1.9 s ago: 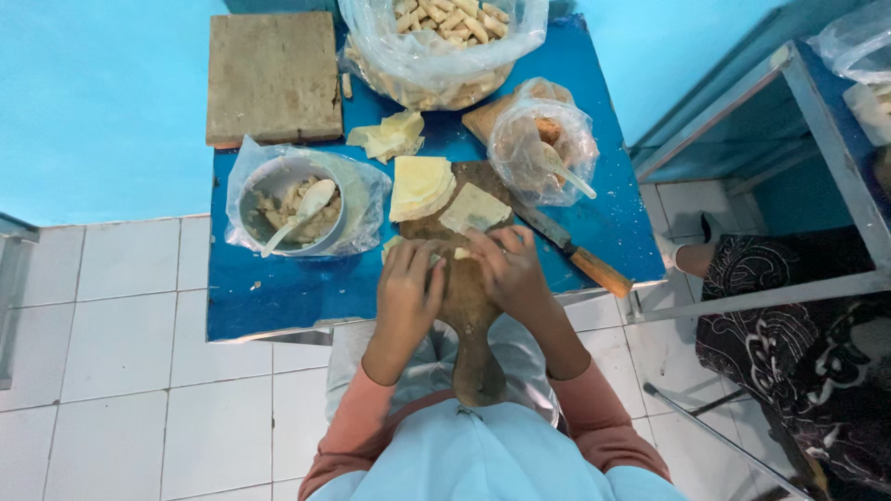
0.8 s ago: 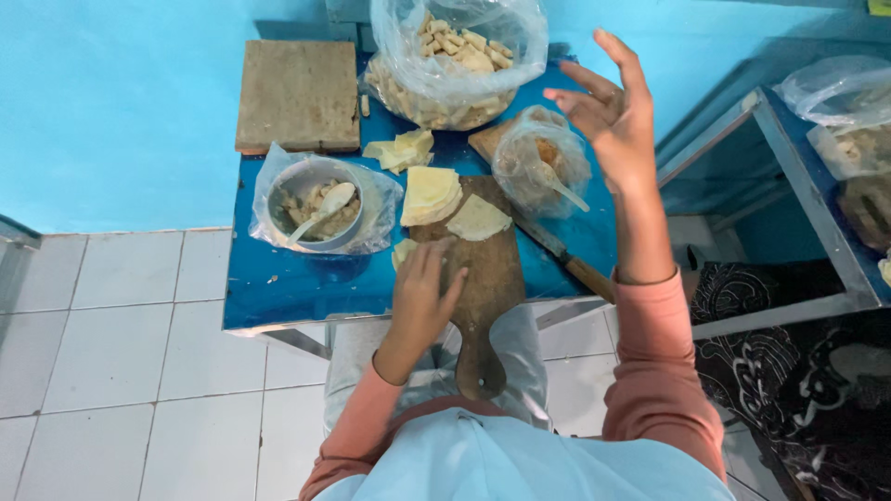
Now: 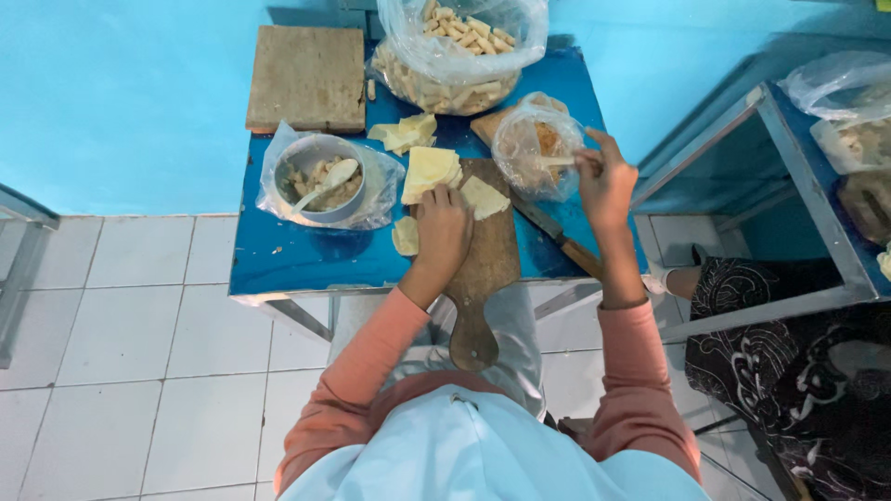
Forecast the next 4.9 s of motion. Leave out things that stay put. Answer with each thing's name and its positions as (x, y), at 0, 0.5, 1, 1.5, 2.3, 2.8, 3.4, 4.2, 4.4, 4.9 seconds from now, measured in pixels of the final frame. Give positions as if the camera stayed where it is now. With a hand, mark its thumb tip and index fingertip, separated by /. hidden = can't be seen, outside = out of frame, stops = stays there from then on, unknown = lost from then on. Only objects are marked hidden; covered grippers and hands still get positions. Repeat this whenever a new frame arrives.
small white plastic spoon: (554, 161) (556, 148) (569, 159) (581, 167) (575, 166) (517, 196) (510, 192) (552, 171) stops
left hand: (476, 209)/(458, 194) (471, 201)/(459, 184) (471, 203)/(462, 181) (461, 210)/(460, 196) (461, 211)/(463, 195) (462, 210)/(462, 194) (463, 209)/(469, 196) (474, 207)/(477, 198) stops
right hand: (577, 145)/(587, 115) (553, 144)/(551, 113) (594, 147)/(606, 123) (604, 153)/(616, 132) (603, 155)/(617, 136) (552, 192)/(564, 169) (544, 217)/(534, 208) (496, 199)/(509, 184) (499, 192)/(506, 169) (491, 207)/(485, 170)

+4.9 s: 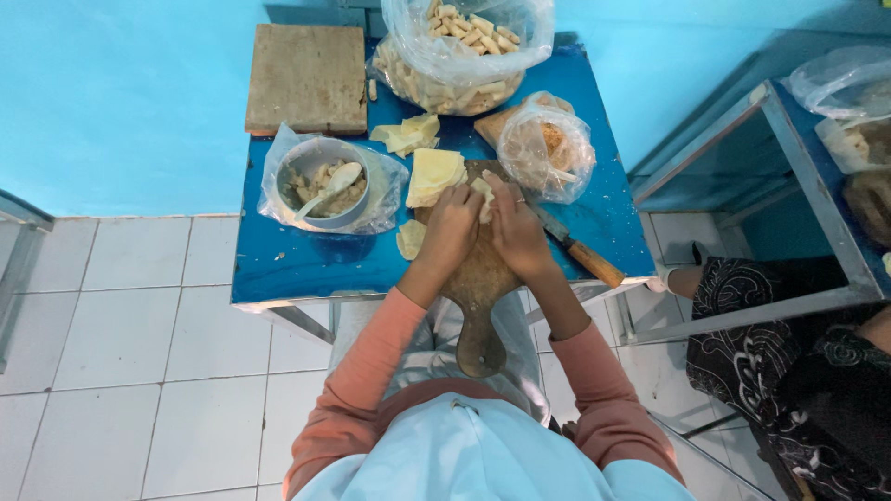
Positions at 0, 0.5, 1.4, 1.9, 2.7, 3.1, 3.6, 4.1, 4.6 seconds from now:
pale yellow spring roll wrapper: (483, 198) (482, 195) (480, 189) (482, 197) (480, 194) (481, 193) (480, 177) (478, 162) (465, 216)
thin pale yellow wrapper: (409, 239) (409, 239) (409, 239) (409, 239) (409, 239) (409, 239) (409, 239) (419, 240) (429, 241)
left hand: (476, 210)/(483, 200) (481, 225)/(478, 208) (479, 202)/(482, 197) (477, 195)/(483, 185) (469, 193)/(481, 186) (470, 193)/(475, 179) (470, 197)/(472, 179) (437, 211)/(433, 192) (460, 230)/(434, 186)
right hand: (493, 208)/(488, 171) (492, 213)/(484, 174) (485, 206)/(477, 168) (488, 196)/(476, 157) (493, 193)/(474, 154) (480, 198)/(476, 157) (486, 192)/(477, 154) (482, 169)/(492, 116) (475, 226)/(479, 159)

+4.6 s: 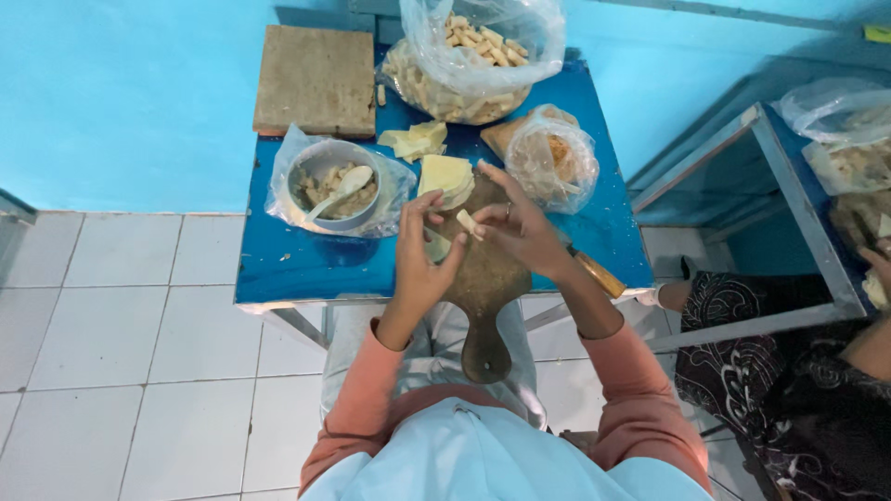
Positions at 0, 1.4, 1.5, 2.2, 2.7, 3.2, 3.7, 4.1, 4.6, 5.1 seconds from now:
thin pale yellow wrapper: (436, 246) (449, 249) (463, 242) (484, 210) (492, 206) stops
small bunch of yellow wrappers: hidden hidden hidden hidden (442, 185) (469, 224) (476, 258) (476, 267) (450, 266) (440, 261)
thin pale yellow wrapper: hidden hidden hidden hidden hidden hidden hidden hidden (527, 241) (491, 224)
left hand: (464, 237)/(440, 192) (451, 252)/(432, 239) (463, 244)/(442, 226) (457, 245)/(452, 230) (454, 246)/(449, 235) (471, 255)/(460, 231) (482, 277)/(471, 262) (481, 279)/(467, 270) (439, 261)/(433, 267) (430, 259)/(429, 256)
right hand: (478, 233)/(485, 167) (462, 246)/(461, 206) (476, 238)/(477, 199) (480, 215)/(482, 176) (451, 175)/(451, 141) (474, 247)/(490, 229) (488, 277)/(510, 245) (487, 281)/(509, 243) (549, 239)/(575, 214) (491, 243)/(498, 225)

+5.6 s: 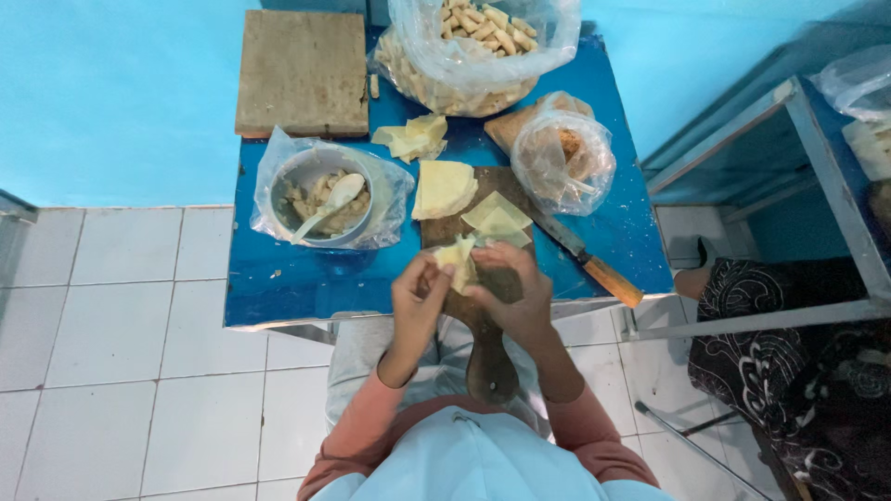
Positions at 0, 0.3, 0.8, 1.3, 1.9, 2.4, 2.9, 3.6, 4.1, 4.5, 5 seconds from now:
small bunch of yellow wrappers: (455, 262) (470, 281) (441, 272) (441, 270) (479, 272) (480, 276) (492, 284) (431, 267) (447, 272) (480, 285) (493, 285)
thin pale yellow wrapper: hidden hidden (549, 221) (493, 247) stops
left hand: (451, 267)/(446, 268) (457, 278)/(459, 280) (427, 267)/(425, 275) (427, 267)/(424, 271) (472, 285)/(480, 277) (478, 290)/(478, 280) (491, 299)/(484, 289) (410, 262)/(410, 267) (427, 268)/(435, 268) (480, 295)/(479, 292) (483, 302)/(480, 296)
right hand: (469, 284)/(495, 247) (492, 273)/(503, 243) (559, 233)/(581, 218) (503, 268)/(508, 243) (486, 293)/(515, 266) (494, 296)/(521, 267) (501, 302)/(526, 264) (511, 265)/(517, 257) (492, 301)/(513, 273) (490, 303)/(522, 270) (505, 295)/(529, 264)

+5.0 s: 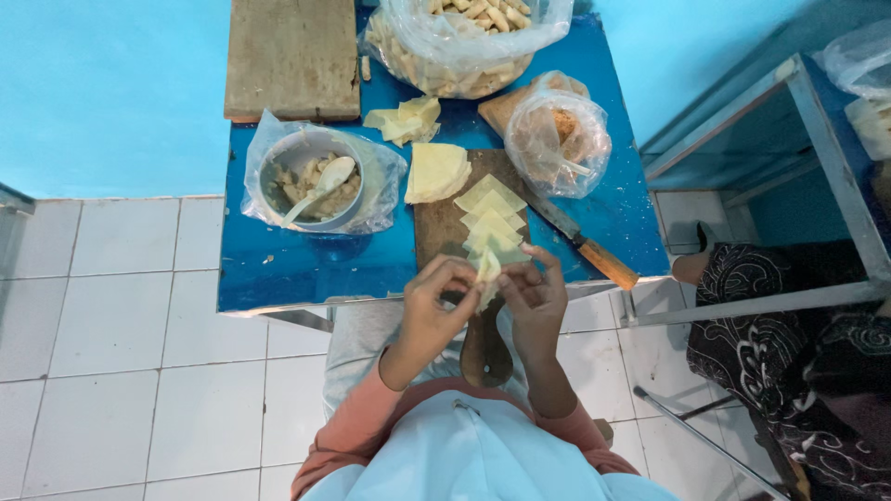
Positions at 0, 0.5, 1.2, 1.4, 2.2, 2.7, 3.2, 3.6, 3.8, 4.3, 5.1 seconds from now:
light blue bowl of filling: (310, 180) (310, 180) (310, 180) (310, 180) (310, 180) (310, 180) (309, 177) (363, 204) (417, 254) (445, 270) (445, 276)
cream plastic spoon: (320, 188) (320, 188) (320, 188) (320, 188) (320, 188) (320, 188) (315, 182) (368, 216) (419, 267) (446, 290) (472, 266)
small bunch of yellow wrappers: (487, 270) (444, 260) (437, 262) (473, 276) (491, 287) (487, 289) (487, 289) (487, 289) (487, 289) hidden hidden
thin pale yellow wrapper: hidden (539, 253) (491, 271) (493, 266) (493, 266) (493, 266) (493, 266) (493, 266) (493, 266) hidden hidden
left hand: (477, 288)/(474, 281) (431, 262)/(427, 258) (434, 262)/(410, 257) (475, 284)/(465, 257) (471, 296)/(473, 278) (390, 251)/(353, 240) (363, 201)/(223, 179) (402, 234)/(301, 200) (445, 289)/(372, 273) (453, 310)/(423, 304) (460, 314)/(416, 298)
right hand: (501, 281)/(525, 249) (555, 260)/(583, 227) (506, 297)/(503, 283) (497, 309)/(527, 262) (508, 284)/(526, 246) (569, 293)/(544, 248) (554, 296)/(533, 273) (552, 291)/(540, 279) (522, 291)/(522, 284) (459, 307)/(449, 285) (503, 283)/(518, 253)

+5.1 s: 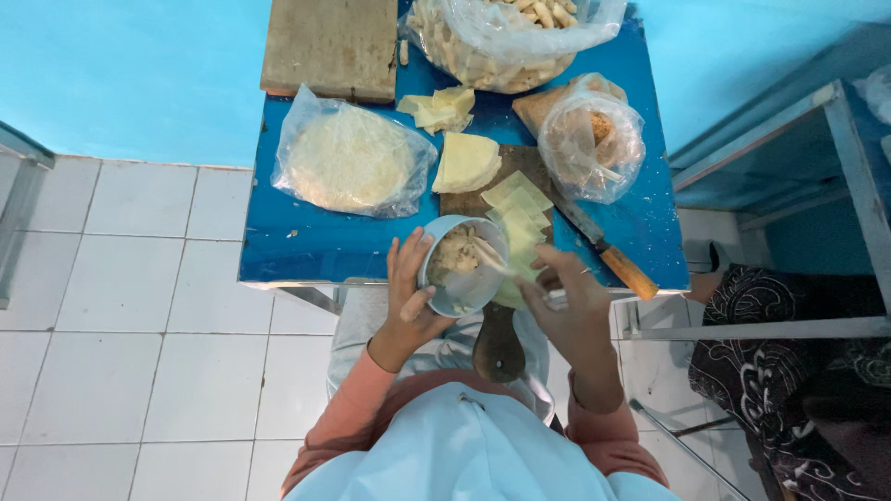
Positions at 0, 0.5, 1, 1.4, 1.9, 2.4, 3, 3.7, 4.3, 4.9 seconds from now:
cream plastic spoon: (491, 259) (502, 272) (474, 288) (476, 282) (488, 300) (486, 298) (482, 300) (490, 304) (479, 311) (494, 309)
left hand: (472, 306)/(432, 285) (476, 301)/(427, 282) (472, 300)/(428, 280) (470, 307)/(435, 289) (470, 310)/(439, 293) (470, 308)/(443, 294) (470, 310)/(442, 302) (468, 314)/(442, 307) stops
right hand: (519, 279)/(537, 251) (525, 265)/(538, 248) (495, 284)/(504, 261) (492, 271)/(497, 246) (504, 291)/(499, 262) (534, 295)/(504, 284) (521, 303)/(498, 290) (540, 304)/(506, 292) (518, 318)/(490, 305) (549, 299)/(518, 289)

